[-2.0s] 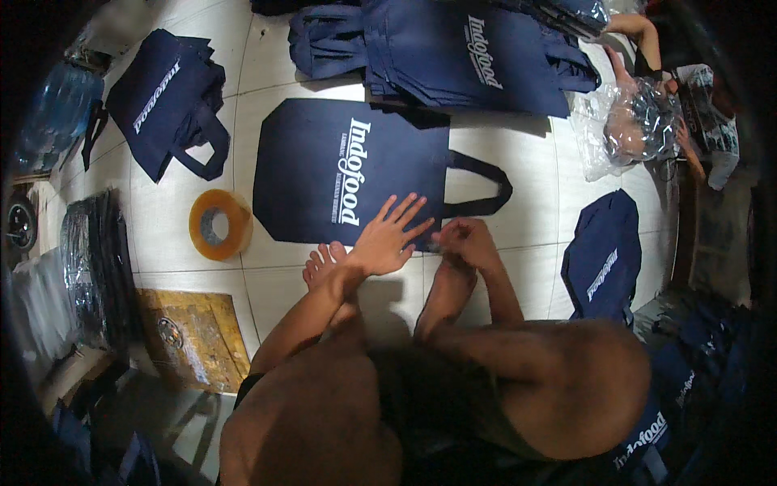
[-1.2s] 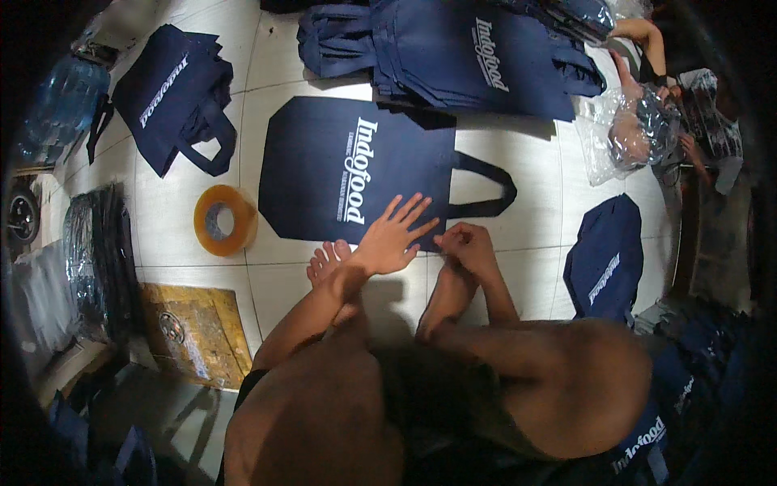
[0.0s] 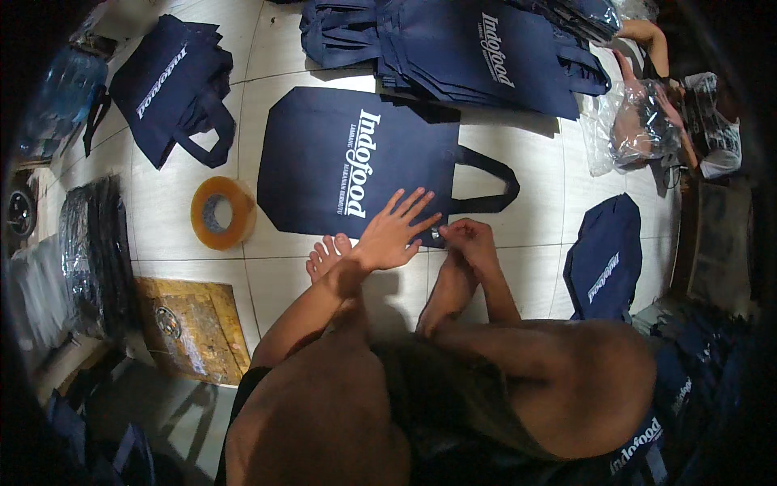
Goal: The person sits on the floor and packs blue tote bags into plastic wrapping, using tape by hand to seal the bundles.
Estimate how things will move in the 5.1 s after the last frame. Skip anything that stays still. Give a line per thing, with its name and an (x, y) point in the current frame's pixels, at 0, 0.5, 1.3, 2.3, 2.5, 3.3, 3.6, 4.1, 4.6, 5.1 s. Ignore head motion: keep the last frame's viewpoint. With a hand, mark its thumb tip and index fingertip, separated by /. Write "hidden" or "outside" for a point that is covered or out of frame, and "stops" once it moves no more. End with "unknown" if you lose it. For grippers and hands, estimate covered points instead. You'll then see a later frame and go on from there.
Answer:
small piece of clear tape: (436, 233) (433, 243) (433, 238) (435, 234) (429, 241) (436, 244) (433, 239) (430, 242) (420, 242) (425, 238)
right hand: (442, 228)/(446, 235) (435, 238)/(448, 235) (434, 235)/(447, 233) (435, 226)/(442, 235) (436, 235)/(447, 240) (439, 235)/(450, 238) (438, 236)/(449, 239) (433, 235)/(442, 235) (422, 239)/(433, 236) (429, 236)/(438, 233)

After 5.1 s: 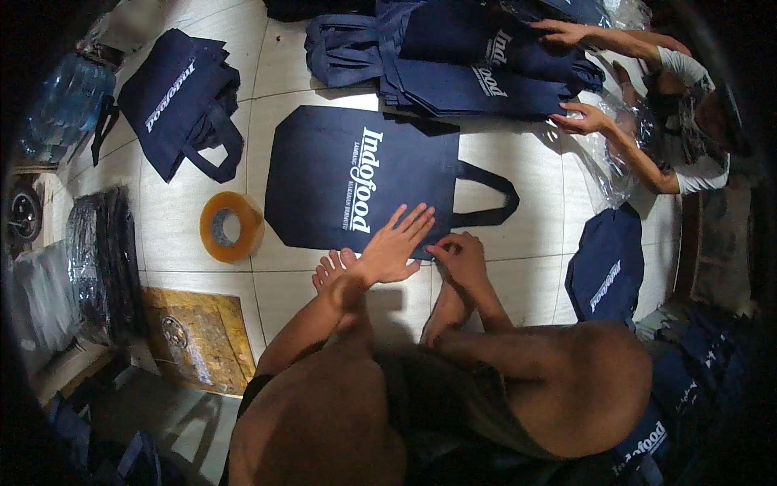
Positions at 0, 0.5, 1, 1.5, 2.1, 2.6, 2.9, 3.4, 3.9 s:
navy Indofood tote bag: (362, 180) (362, 180) (362, 180) (362, 180) (362, 180) (362, 180) (362, 180) (493, 236) (394, 187)
small piece of clear tape: (429, 252) (435, 246) (428, 253) (430, 258) (422, 258) (440, 249) (504, 218) (666, 277) (641, 257)
left hand: (420, 262)/(432, 218) (419, 261)/(429, 218) (421, 262)/(432, 218) (423, 264)/(435, 221) (418, 265)/(428, 221) (418, 264)/(428, 219) (416, 256)/(422, 229) (396, 212)/(396, 204) (299, 216)/(307, 205)
right hand: (432, 249)/(442, 246) (432, 243)/(438, 245) (430, 251)/(442, 249) (430, 254)/(441, 254) (422, 255)/(435, 254) (440, 240)/(450, 242) (510, 211)/(515, 215) (657, 270)/(655, 265) (591, 241)/(593, 235)

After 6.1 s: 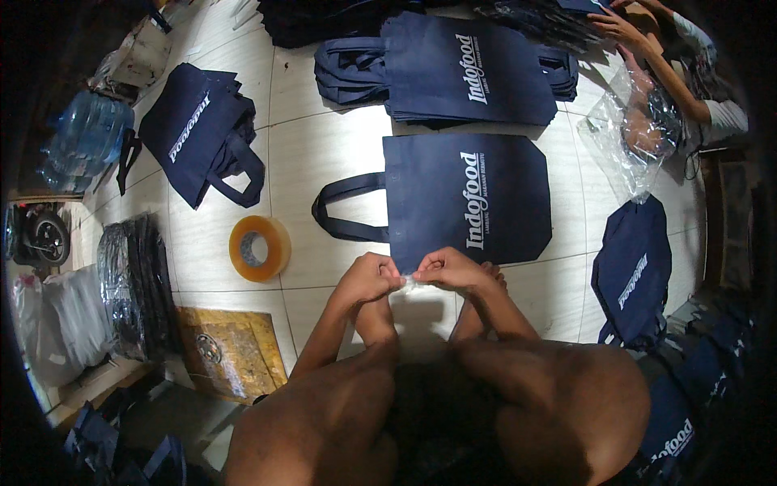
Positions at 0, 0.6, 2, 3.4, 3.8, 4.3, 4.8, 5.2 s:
small piece of clear tape: (408, 281) (402, 272) (406, 276) (404, 283) (405, 282) (405, 285) (410, 296) (409, 295)
left hand: (404, 283)/(393, 283) (400, 273)/(388, 278) (402, 277)/(395, 273) (402, 284)/(393, 273) (403, 287)/(393, 276) (398, 290)/(389, 282) (402, 302)/(396, 292) (404, 295)/(395, 289)
right hand: (414, 277)/(420, 278) (408, 271)/(417, 270) (412, 276)/(419, 273) (405, 280)/(413, 278) (407, 283)/(415, 280) (408, 284)/(415, 283) (410, 296)/(419, 294) (420, 285)/(428, 286)

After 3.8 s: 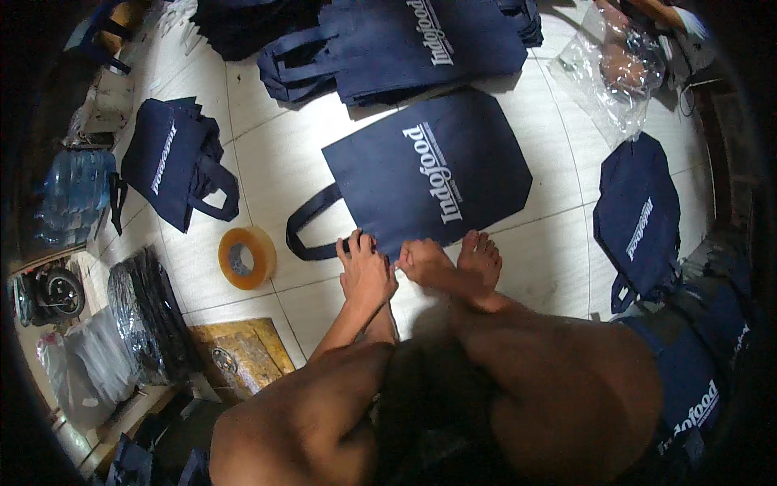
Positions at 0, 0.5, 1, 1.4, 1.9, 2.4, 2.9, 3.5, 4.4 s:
small piece of clear tape: (395, 266) (394, 269) (400, 280) (399, 279) (407, 271) (402, 265) (409, 266) (410, 252) (450, 251)
left hand: (392, 271)/(380, 262) (387, 276)/(377, 269) (393, 287)/(385, 278) (394, 279)/(384, 274) (398, 277)/(392, 274) (399, 271)/(389, 268) (401, 264)/(392, 263) (406, 254)/(395, 251) (406, 262)/(394, 230)
right hand: (398, 266)/(406, 261) (397, 267)/(405, 265) (401, 280)/(410, 276) (409, 266)/(418, 266) (408, 264)/(416, 260) (405, 263)/(414, 261) (417, 259)/(425, 258) (415, 248)/(423, 247) (459, 244)/(465, 240)

